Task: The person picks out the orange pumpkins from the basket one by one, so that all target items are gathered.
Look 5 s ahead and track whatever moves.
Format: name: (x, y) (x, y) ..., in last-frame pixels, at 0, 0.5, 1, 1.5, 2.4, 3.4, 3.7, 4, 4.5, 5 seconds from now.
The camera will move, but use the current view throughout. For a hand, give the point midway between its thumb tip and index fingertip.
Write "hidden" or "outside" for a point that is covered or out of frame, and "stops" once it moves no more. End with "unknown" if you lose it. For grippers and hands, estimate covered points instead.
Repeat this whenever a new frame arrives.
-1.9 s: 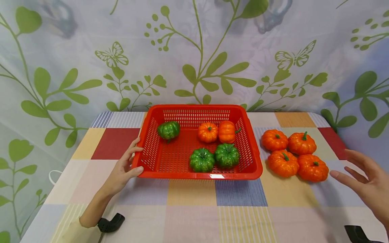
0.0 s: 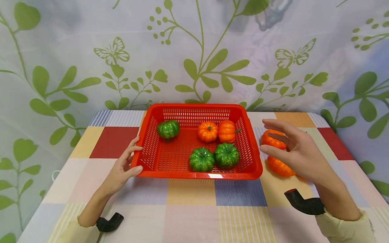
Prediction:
small orange pumpkin: (227, 132) (227, 132) (227, 132) (227, 132) (226, 138) (225, 139) (225, 139) (223, 139) (219, 141) (219, 139)
right hand: (266, 135) (236, 116) (224, 114) (218, 121) (221, 134) (220, 129) (220, 130) (219, 134) (217, 138) (217, 135)

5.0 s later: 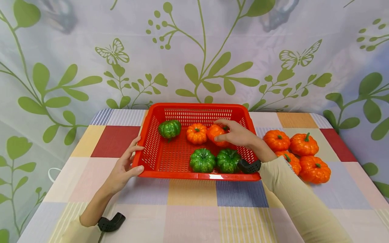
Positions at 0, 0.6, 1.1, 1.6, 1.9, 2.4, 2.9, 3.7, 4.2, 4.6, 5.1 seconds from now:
small orange pumpkin: (218, 134) (217, 131) (217, 128) (218, 124) (222, 122) (224, 130) (228, 140) (239, 154) (253, 163) (274, 169) (287, 174)
right hand: (217, 131) (217, 129) (216, 127) (215, 120) (221, 118) (223, 126) (228, 135) (240, 153) (253, 164) (274, 170) (287, 174)

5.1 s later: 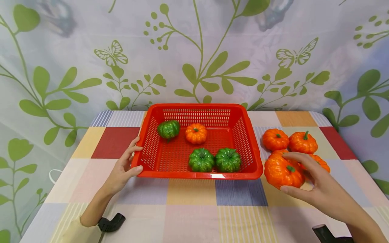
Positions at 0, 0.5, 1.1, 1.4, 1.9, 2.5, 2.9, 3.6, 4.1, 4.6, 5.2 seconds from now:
small orange pumpkin: (284, 171) (292, 183) (295, 192) stops
right hand: (284, 172) (293, 182) (296, 194) (299, 194) (300, 194) (302, 196) (302, 196) (303, 197) (313, 193) (312, 185) (293, 175)

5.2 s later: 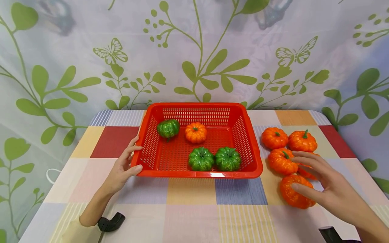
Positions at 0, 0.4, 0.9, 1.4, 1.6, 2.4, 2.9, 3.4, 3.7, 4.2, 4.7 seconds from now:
right hand: (293, 174) (281, 166) (268, 164) (256, 159) (254, 155) (227, 130) (209, 122) (199, 122) (197, 122) (194, 126) (195, 130)

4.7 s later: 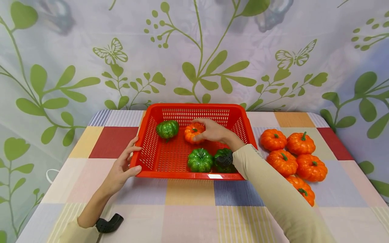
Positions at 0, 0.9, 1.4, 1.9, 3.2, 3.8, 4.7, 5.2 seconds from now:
small orange pumpkin: (194, 134) (195, 135) (190, 127) (190, 127) (207, 142) (220, 156) (258, 168) (283, 180)
right hand: (194, 131) (197, 131) (193, 125) (192, 125) (206, 142) (219, 155) (258, 168) (285, 180)

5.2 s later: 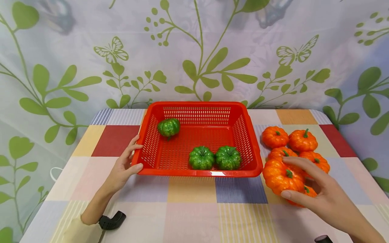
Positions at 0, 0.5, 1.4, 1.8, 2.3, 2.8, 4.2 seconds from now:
small orange pumpkin: (284, 177) (297, 189) (350, 191) (345, 198) (337, 197) (334, 198) (330, 196)
right hand: (287, 177) (301, 187) (358, 184) (348, 187) (342, 190) (339, 193) (333, 193)

